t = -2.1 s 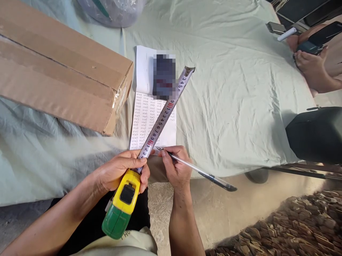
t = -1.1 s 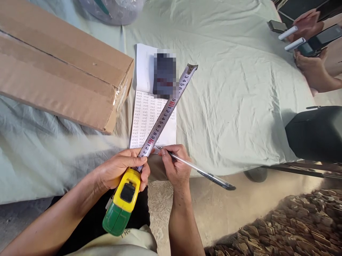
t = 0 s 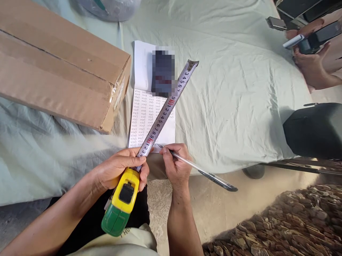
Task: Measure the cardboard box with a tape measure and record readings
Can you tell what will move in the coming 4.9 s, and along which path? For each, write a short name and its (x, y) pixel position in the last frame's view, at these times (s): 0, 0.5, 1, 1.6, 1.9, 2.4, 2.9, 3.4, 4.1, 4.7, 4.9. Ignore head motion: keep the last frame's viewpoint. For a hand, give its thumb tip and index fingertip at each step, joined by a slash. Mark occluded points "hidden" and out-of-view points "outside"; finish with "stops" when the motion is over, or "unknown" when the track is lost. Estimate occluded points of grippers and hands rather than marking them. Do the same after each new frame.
yellow and green tape measure: (121, 201) (122, 202) (121, 202) (121, 203) (106, 238) outside outside outside outside hidden hidden
clear pen with black cap: (197, 168) (201, 169) (199, 168) (209, 170) (197, 180) (123, 124) (124, 132) (125, 132) (152, 135) stops
brown cardboard box: (59, 65) (59, 65) (59, 65) (59, 65) (59, 65) (83, 87) (75, 92) (79, 90) (83, 98) (94, 103) (94, 102)
left hand: (147, 159)/(157, 152) (148, 160)/(155, 154) (148, 160)/(158, 153) (147, 161)/(156, 154) (139, 188)/(144, 196) (18, 226)/(38, 226) (40, 225)/(56, 227) (49, 220)/(65, 216) outside/(15, 207) unknown
right hand: (165, 149)/(164, 151) (168, 149)/(167, 151) (167, 149)/(165, 151) (181, 149)/(179, 149) (193, 153)/(186, 146) (89, 137)/(120, 105) (104, 136)/(118, 122) (104, 136)/(119, 123) (126, 135)/(142, 111) (123, 138)/(138, 114) (123, 137)/(139, 113)

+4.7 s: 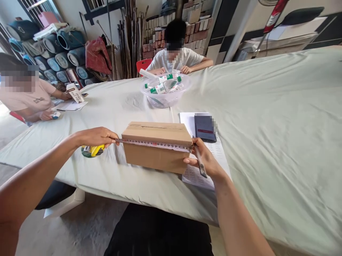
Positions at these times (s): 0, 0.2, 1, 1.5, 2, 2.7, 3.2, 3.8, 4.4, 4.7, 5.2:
yellow and green tape measure: (93, 150) (93, 152) (147, 218) (142, 223) (176, 219) (183, 208) (185, 203) stops
clear pen with black cap: (199, 159) (199, 159) (209, 150) (192, 156) (253, 185) (266, 220) (266, 218) (267, 220) (273, 223) (268, 220) (272, 222)
brown cardboard box: (157, 146) (156, 146) (161, 129) (154, 125) (145, 126) stops
left hand: (115, 143)/(117, 148) (116, 145)/(117, 149) (157, 183)/(159, 189) (153, 187)/(156, 193) (189, 183)/(194, 181) (203, 186)/(211, 187) (205, 186)/(204, 187) (205, 186)/(205, 187) (206, 186)/(207, 186) stops
right hand: (182, 158)/(190, 148) (183, 157)/(190, 148) (196, 141)/(201, 144) (179, 151)/(193, 144) (241, 164)/(229, 154) (224, 193)/(221, 192) (223, 191)/(220, 192) (225, 192)/(222, 193) (227, 193)/(224, 194) (225, 191)/(221, 193) (228, 192)/(224, 193)

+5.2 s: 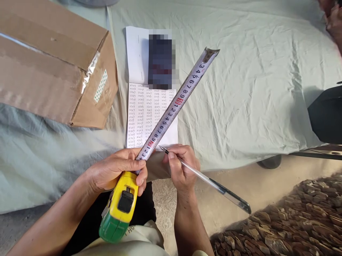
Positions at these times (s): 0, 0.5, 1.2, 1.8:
clear pen with black cap: (204, 179) (201, 179) (201, 180) (215, 177)
left hand: (149, 163)/(151, 160) (147, 163)/(149, 162) (147, 163)/(158, 154) (148, 165)/(158, 156)
right hand: (171, 153)/(167, 156) (169, 153)/(166, 158) (171, 152)/(166, 156) (187, 152)/(183, 152)

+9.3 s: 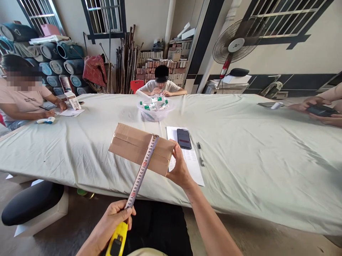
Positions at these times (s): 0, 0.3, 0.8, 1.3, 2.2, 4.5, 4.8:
yellow and green tape measure: (117, 240) (112, 236) (87, 193) (92, 183) (129, 222) (158, 196) (155, 196)
brown cardboard box: (142, 149) (144, 148) (152, 167) (158, 169) (148, 142) (137, 131) (137, 131)
left hand: (133, 206)/(134, 215) (133, 209)/(134, 219) (117, 180)/(113, 188) (119, 176)/(114, 181) (139, 190)/(142, 196) (167, 179)/(169, 180) (166, 178)/(167, 180)
right hand: (156, 170)/(177, 146) (161, 168)/(177, 138) (177, 180)/(185, 143) (179, 178)/(188, 149) (174, 146)/(186, 134) unknown

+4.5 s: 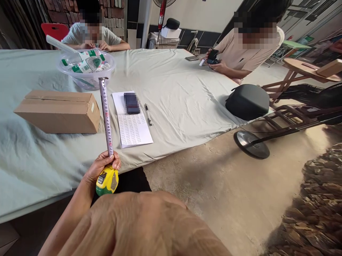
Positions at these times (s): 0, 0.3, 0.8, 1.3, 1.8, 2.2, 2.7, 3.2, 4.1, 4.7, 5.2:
yellow and green tape measure: (107, 181) (106, 181) (105, 179) (106, 175) (109, 172) (121, 168) (118, 168) stops
clear pen with black cap: (148, 114) (148, 114) (148, 114) (152, 117) (169, 138) (160, 145) stops
left hand: (115, 157)/(117, 158) (114, 157)/(117, 158) (115, 156)/(117, 158) (116, 154)/(118, 158) (119, 149)/(122, 152) (132, 146)/(132, 150) (131, 145)/(131, 148) stops

